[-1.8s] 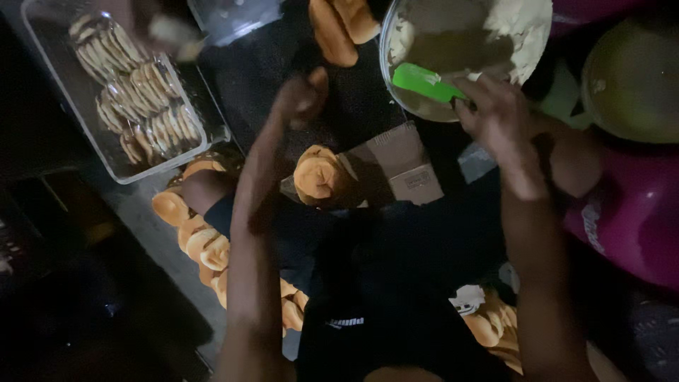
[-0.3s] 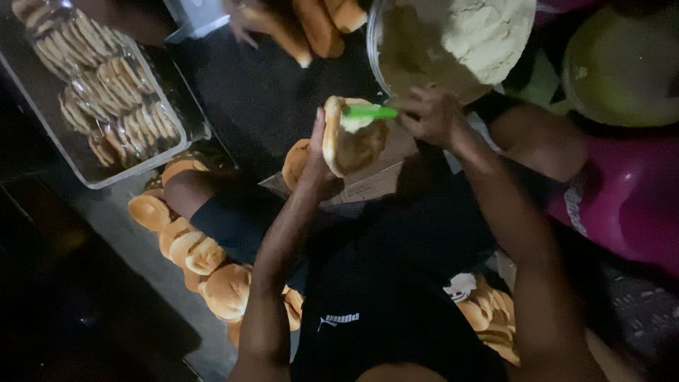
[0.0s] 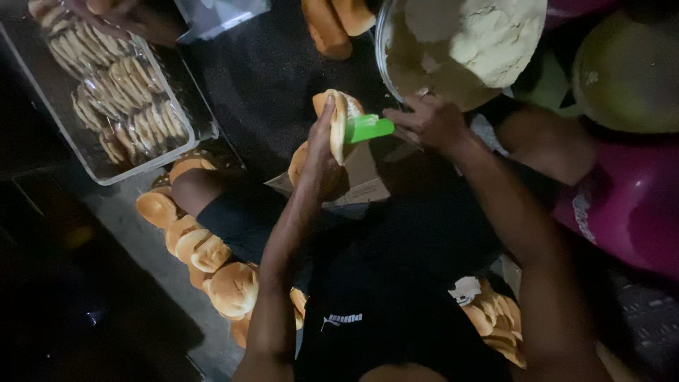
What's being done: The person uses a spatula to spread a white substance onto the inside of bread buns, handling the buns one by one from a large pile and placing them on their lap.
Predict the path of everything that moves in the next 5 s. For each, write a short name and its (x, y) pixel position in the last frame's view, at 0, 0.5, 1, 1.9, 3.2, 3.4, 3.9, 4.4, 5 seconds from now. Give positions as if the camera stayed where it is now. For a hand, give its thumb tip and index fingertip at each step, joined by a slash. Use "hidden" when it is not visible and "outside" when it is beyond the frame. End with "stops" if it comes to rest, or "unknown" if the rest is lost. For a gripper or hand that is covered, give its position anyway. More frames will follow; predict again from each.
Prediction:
green spatula: (368, 128) (382, 108) (410, 77) (426, 94) (380, 115) (406, 90) (420, 84) (440, 70) (462, 54)
filled bread bun: (337, 122) (301, 93) (317, 91) (283, 30) hidden hidden hidden hidden hidden
filled bread bun: (304, 168) (304, 168) (304, 168) (301, 152) (306, 104) (292, 94) (303, 47) (282, 38) (282, 38)
stack of bread buns: (232, 289) (232, 289) (232, 289) (232, 289) (232, 289) (232, 289) (232, 289) (239, 310) (242, 320)
left hand: (328, 98)/(350, 101) (294, 93)/(302, 83) (312, 95)/(308, 80) (316, 149)/(306, 131) (302, 98)/(313, 91) (304, 107)/(293, 87) (315, 70)/(307, 63) (184, 205)/(171, 197) (265, 316)/(253, 346)
right hand: (392, 128)/(386, 114) (414, 106)/(414, 99) (443, 88)/(440, 73) (438, 97)/(453, 101) (410, 117)/(400, 109) (436, 101)/(429, 82) (447, 98)/(442, 74) (455, 100)/(459, 98) (366, 132)/(352, 111)

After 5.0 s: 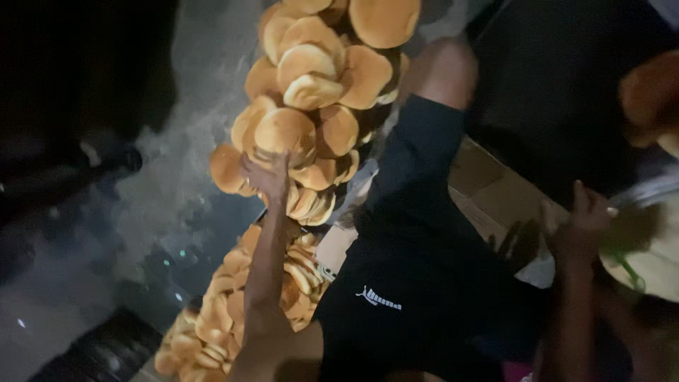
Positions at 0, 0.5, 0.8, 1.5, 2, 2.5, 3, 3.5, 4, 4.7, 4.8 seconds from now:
stack of bread buns: (284, 136) (294, 129) (272, 119) (295, 134) (318, 145) (423, 138) (534, 168) (541, 163) (527, 160) stops
stack of bread buns: (311, 72) (311, 72) (311, 72) (311, 72) (311, 72) (311, 72) (311, 72) (311, 72) (333, 64) (353, 58) (364, 65)
left hand: (287, 150)/(243, 147) (305, 141)/(280, 117) (252, 110)/(245, 106) (290, 127)/(292, 116) (307, 134)/(307, 127) (389, 139)/(390, 103) (546, 224)/(562, 172) (506, 211)/(529, 169) (327, 73)/(330, 76) (363, 65)/(332, 10) (369, 80)/(341, 28)
right hand: (550, 204)/(579, 188) (533, 181)/(563, 163) (533, 186)/(552, 175) (536, 184)/(555, 170) (521, 153)/(537, 138) (499, 163)/(522, 118) (547, 183)/(561, 175) (544, 177)/(601, 157) (543, 168)/(587, 151) stops

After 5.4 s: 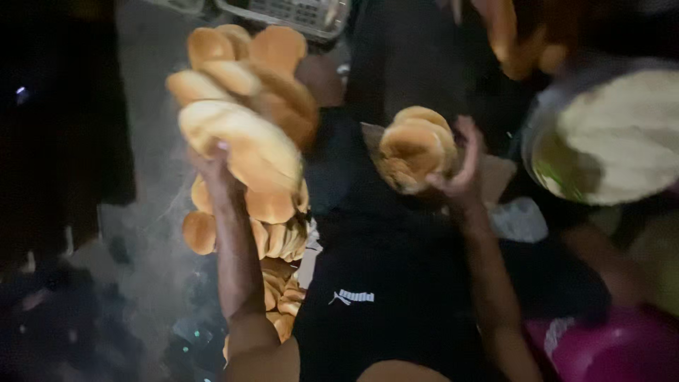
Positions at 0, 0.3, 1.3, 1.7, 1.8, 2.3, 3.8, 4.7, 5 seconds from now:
stack of bread buns: (246, 125) (482, 166) (494, 178) (495, 176) (495, 176) (495, 176) (458, 178) (462, 169) (479, 166)
single bread bun: hidden hidden (337, 148) (350, 147) (350, 143) (316, 162) hidden hidden hidden
left hand: (251, 143)/(207, 124) (476, 194)/(448, 115) (336, 178)/(331, 174) (345, 166)/(341, 151) (347, 165)/(344, 149) (300, 159)/(302, 156) (341, 179)/(341, 177) (302, 174)/(293, 162) (229, 235)/(231, 229)
right hand: (420, 171)/(466, 120) (512, 201)/(564, 145) (513, 171)/(516, 168) (531, 172)/(573, 158) (533, 173)/(574, 158) (541, 169)/(588, 149) (449, 154)/(469, 130) (482, 184)/(490, 162) (502, 180)/(527, 162)

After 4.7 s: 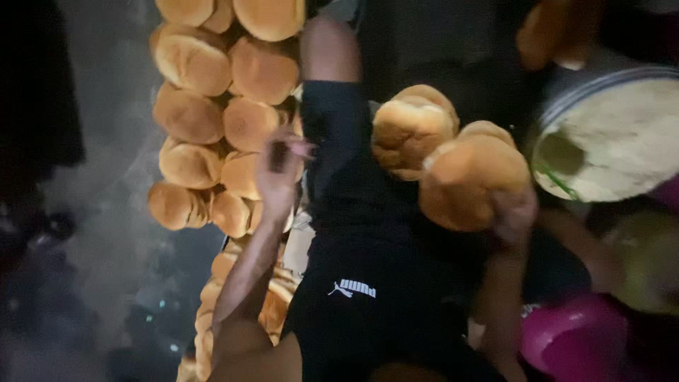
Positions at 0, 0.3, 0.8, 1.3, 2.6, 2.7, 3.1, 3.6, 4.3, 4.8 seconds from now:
stack of bread buns: (477, 170) (486, 166) (476, 123) stops
stack of bread buns: (234, 213) (234, 213) (234, 209) (229, 196) (450, 134) (450, 129) (450, 133) (430, 140) (398, 113) (398, 113)
stack of bread buns: (244, 174) (244, 174) (244, 174) (244, 174) (244, 174) (244, 174) (244, 174) (254, 167) (250, 158) (412, 150)
left hand: (298, 151)/(288, 136) (196, 206)/(199, 199) (238, 213)/(249, 205) (226, 213)/(227, 202) (342, 114)/(336, 108) (354, 110)/(350, 101) (349, 106)/(343, 88) (298, 177)/(261, 171) (248, 158)/(246, 157) (367, 148)/(365, 95)
right hand: (495, 189)/(505, 166) (502, 183)/(530, 168) (510, 184)/(558, 155) (490, 182)/(545, 153) (474, 145)/(502, 106) (477, 144)/(503, 108) (485, 149)/(501, 119) (465, 149)/(486, 114) (485, 163)/(514, 115) (472, 181)/(508, 139)

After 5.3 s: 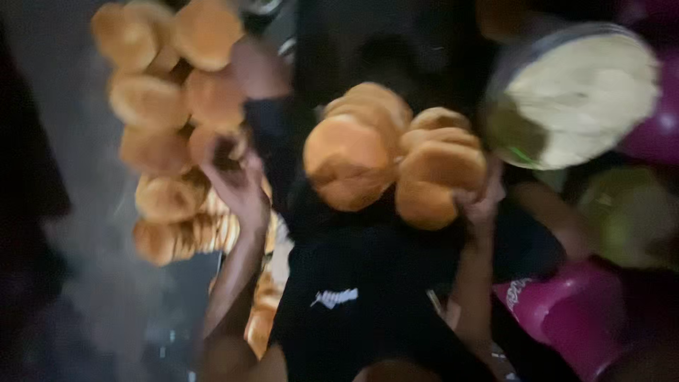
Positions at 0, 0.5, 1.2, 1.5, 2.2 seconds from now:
stack of bread buns: (438, 180) (451, 172) (450, 178) (425, 169) (425, 169)
stack of bread buns: (215, 145) (228, 149) (223, 175) (387, 221) (467, 171)
left hand: (257, 162)/(225, 143) (216, 144)/(224, 135) (199, 188)/(204, 174) (331, 229)/(305, 147) (221, 108)/(224, 110)
right hand: (459, 185)/(488, 150) (459, 174)/(482, 143) (452, 179)/(491, 152) (401, 232)/(447, 174) (476, 198)/(510, 158)

